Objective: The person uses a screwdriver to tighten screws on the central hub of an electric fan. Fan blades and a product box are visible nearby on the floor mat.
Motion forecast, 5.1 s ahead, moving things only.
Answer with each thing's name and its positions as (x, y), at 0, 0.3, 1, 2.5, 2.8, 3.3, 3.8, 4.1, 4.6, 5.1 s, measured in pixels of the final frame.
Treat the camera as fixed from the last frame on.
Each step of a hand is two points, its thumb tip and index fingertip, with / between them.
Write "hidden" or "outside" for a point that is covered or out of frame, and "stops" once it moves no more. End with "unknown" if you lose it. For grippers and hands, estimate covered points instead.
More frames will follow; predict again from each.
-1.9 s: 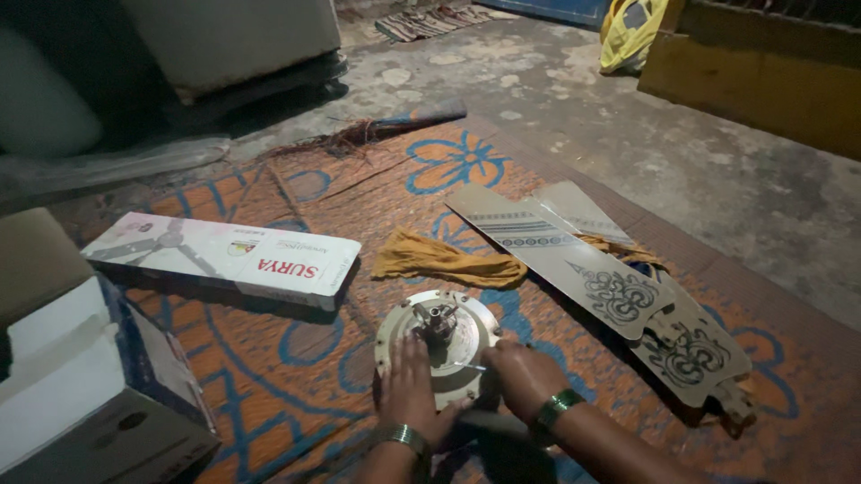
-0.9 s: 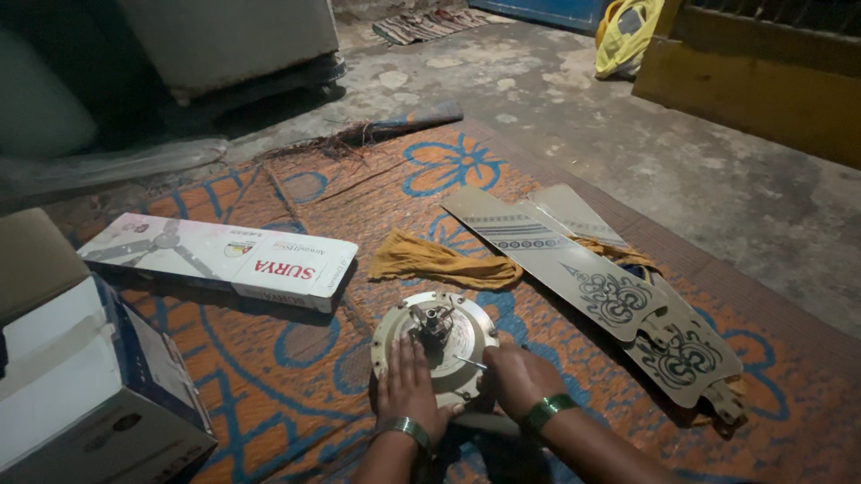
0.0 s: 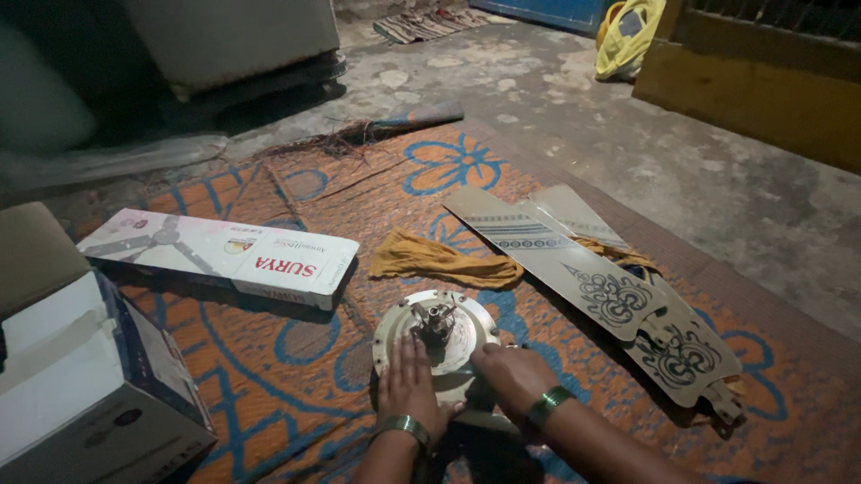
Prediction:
dark-handled screwdriver: (479, 375) (477, 366) (473, 363) (473, 370) (508, 345) (522, 366) (521, 352) hidden hidden hidden
right hand: (489, 374)/(483, 365) (481, 388)/(491, 376) (484, 378)/(484, 368) (477, 392)/(482, 374) (507, 358)/(507, 354) (529, 373)/(521, 366) (514, 371)/(524, 359) (503, 371)/(511, 381) (503, 388)/(510, 397) (507, 396)/(508, 389)

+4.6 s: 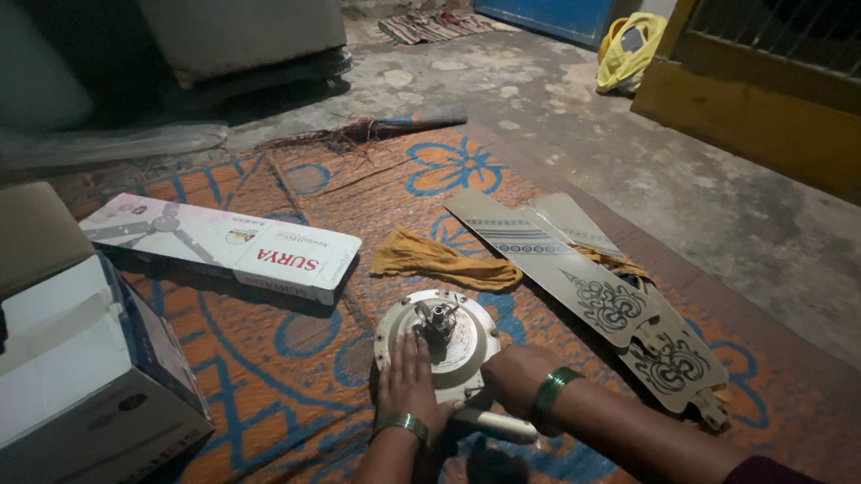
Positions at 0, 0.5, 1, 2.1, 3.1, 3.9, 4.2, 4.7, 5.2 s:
dark-handled screwdriver: hidden hidden hidden hidden (500, 345) (489, 346) (482, 348) stops
left hand: (459, 404)/(417, 335) (461, 403)/(417, 334) (458, 407)/(419, 336) (516, 325)/(509, 328) (489, 329)/(477, 328) (470, 366)/(475, 339) (446, 370)/(457, 346) (486, 337)/(489, 318) (484, 348)/(485, 336)
right hand: (505, 389)/(510, 397) (508, 396)/(508, 390) (468, 394)/(481, 392) (462, 384)/(443, 345) (503, 380)/(490, 357) (473, 347)/(488, 343) (464, 355)/(485, 342) (470, 363)/(476, 352) (471, 364)/(469, 344)

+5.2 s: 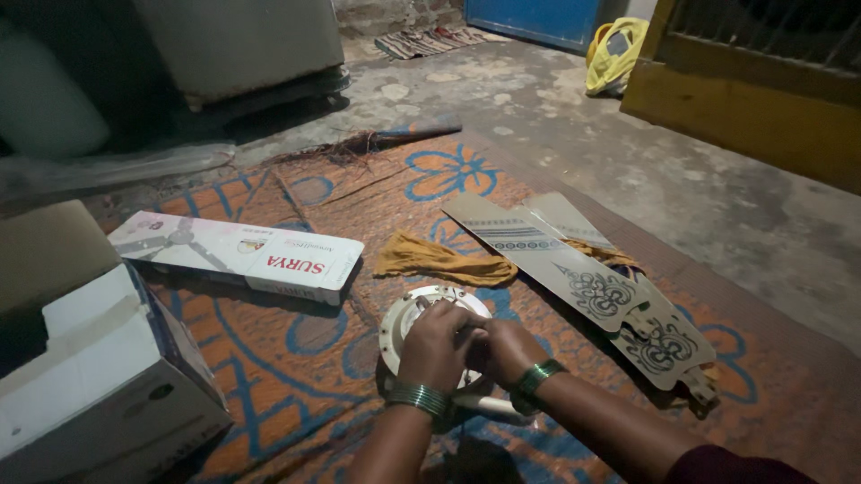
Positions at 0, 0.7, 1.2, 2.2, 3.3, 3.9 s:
left hand: (477, 332)/(478, 322) (479, 341)/(453, 333) (482, 349)/(474, 338) (476, 342)/(465, 323) (470, 338)/(460, 324) (469, 342)/(458, 332)
right hand: (468, 351)/(466, 334) (467, 362)/(468, 344) (476, 356)/(476, 346) (466, 351)/(459, 307) (467, 358)/(447, 289) (456, 358)/(446, 292)

